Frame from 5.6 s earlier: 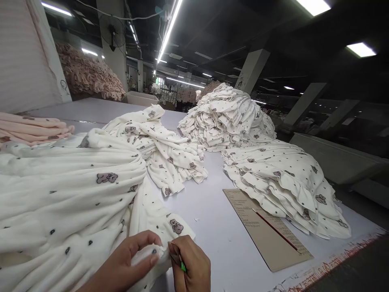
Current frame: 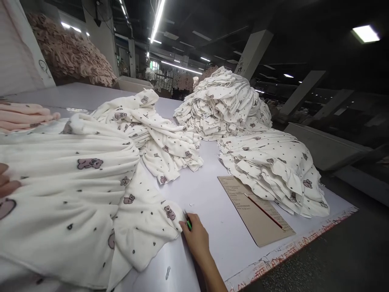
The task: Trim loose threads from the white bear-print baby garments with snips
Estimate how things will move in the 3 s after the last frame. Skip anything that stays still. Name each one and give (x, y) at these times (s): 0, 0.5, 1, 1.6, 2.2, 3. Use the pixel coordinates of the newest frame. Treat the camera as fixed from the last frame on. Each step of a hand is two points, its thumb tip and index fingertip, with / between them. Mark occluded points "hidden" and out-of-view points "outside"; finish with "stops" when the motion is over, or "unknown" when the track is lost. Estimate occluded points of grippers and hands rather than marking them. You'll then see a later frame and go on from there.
green thread snips: (188, 221) (163, 221) (158, 231) (154, 235) (176, 237) (156, 244)
bundle of white bear-print garments: (64, 196) (59, 193) (56, 192) (55, 192) (54, 193) (58, 193)
right hand: (184, 219)/(184, 216) (146, 226)/(151, 225) (147, 225)/(148, 241) (149, 232)/(143, 229) (163, 232)/(161, 235) (147, 243)/(145, 247)

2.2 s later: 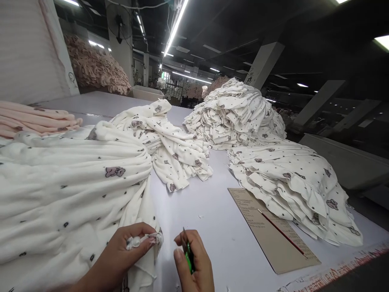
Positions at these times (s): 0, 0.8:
green thread snips: (188, 252) (167, 257)
left hand: (158, 234)/(156, 243) (158, 229)/(158, 234)
right hand: (176, 245)/(173, 248) (158, 254)/(155, 258)

